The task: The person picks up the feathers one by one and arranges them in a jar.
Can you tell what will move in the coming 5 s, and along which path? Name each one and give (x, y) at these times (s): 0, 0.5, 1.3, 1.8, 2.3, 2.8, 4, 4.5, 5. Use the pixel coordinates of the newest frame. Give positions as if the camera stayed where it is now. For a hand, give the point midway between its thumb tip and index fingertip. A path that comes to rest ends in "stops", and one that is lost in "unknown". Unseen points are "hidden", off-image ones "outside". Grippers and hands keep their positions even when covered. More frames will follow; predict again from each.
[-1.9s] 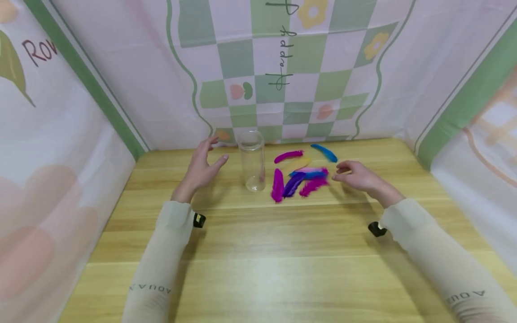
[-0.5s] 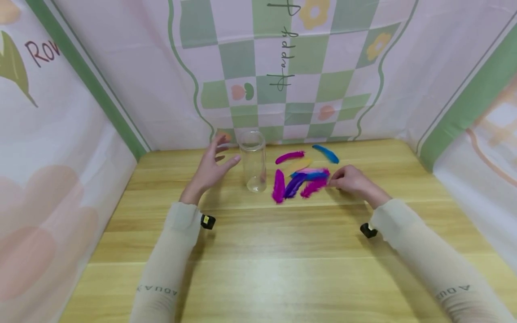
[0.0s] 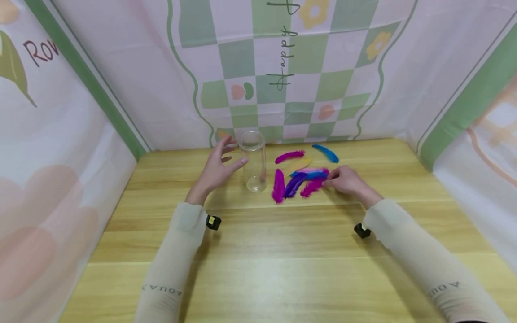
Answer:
fluffy magenta feather: (313, 187) (312, 187) (311, 186) (311, 186) (311, 184) (312, 180) (310, 171) (308, 167) (308, 157)
left hand: (249, 147) (256, 146) (265, 145) stops
right hand: (336, 184) (335, 182) (334, 179) (334, 176) (334, 174) (334, 169) (333, 160) (332, 155) (332, 147)

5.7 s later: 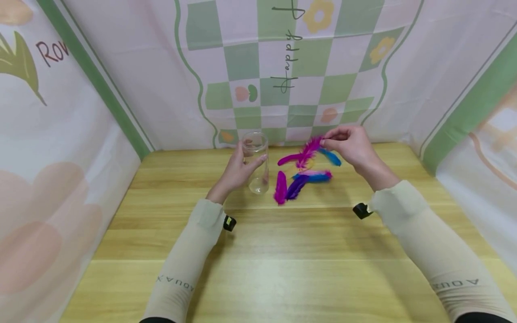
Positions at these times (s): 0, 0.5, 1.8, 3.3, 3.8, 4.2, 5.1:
fluffy magenta feather: (308, 152) (304, 146) (295, 131) (281, 118) (274, 119) (272, 124) (268, 131)
right hand: (333, 140) (329, 133) (319, 120) (306, 107) (299, 108) (296, 112) (292, 124)

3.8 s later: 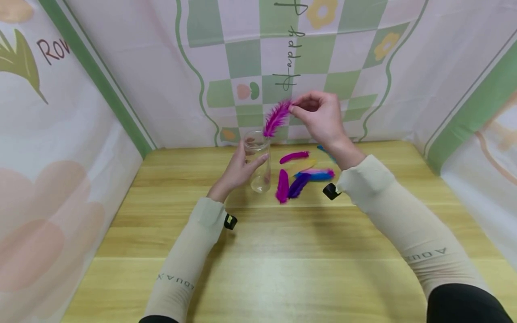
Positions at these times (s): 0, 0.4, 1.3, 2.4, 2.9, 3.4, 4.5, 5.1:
fluffy magenta feather: (276, 118) (274, 122) (270, 130) (262, 141) (261, 144) (257, 180) stops
right hand: (301, 106) (298, 110) (294, 122) (282, 132) (280, 134) (281, 136) (301, 146) (309, 151)

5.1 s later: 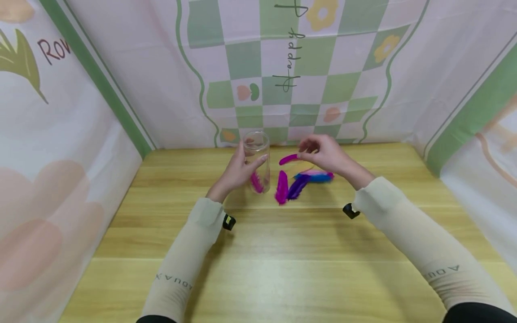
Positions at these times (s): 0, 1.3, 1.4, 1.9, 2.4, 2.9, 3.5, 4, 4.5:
right hand: (309, 153) (318, 163) (318, 163) (319, 167) (320, 172) (320, 174) (316, 175) (313, 173) (314, 169)

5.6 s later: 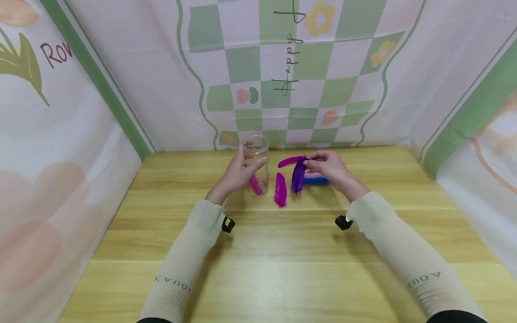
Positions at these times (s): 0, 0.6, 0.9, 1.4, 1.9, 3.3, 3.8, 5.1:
dark purple feather: (298, 175) (298, 169) (297, 167) (296, 163) (294, 157) (288, 141) (285, 133) (270, 119)
right hand: (316, 161) (315, 155) (315, 152) (314, 148) (311, 143) (307, 127) (304, 118) (289, 103)

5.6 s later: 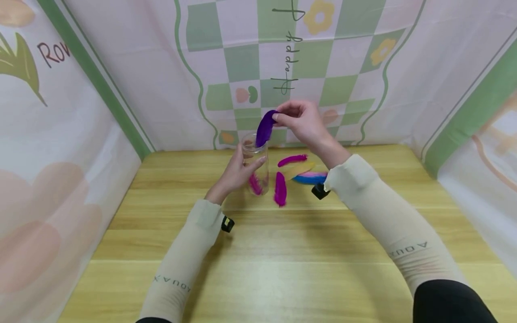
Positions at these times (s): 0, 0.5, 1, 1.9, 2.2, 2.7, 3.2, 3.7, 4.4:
dark purple feather: (265, 127) (260, 139) (257, 146) (256, 178) stops
right hand: (284, 115) (281, 129) (278, 136) (275, 138) (279, 141) (287, 148) (291, 155) (294, 162) (294, 173)

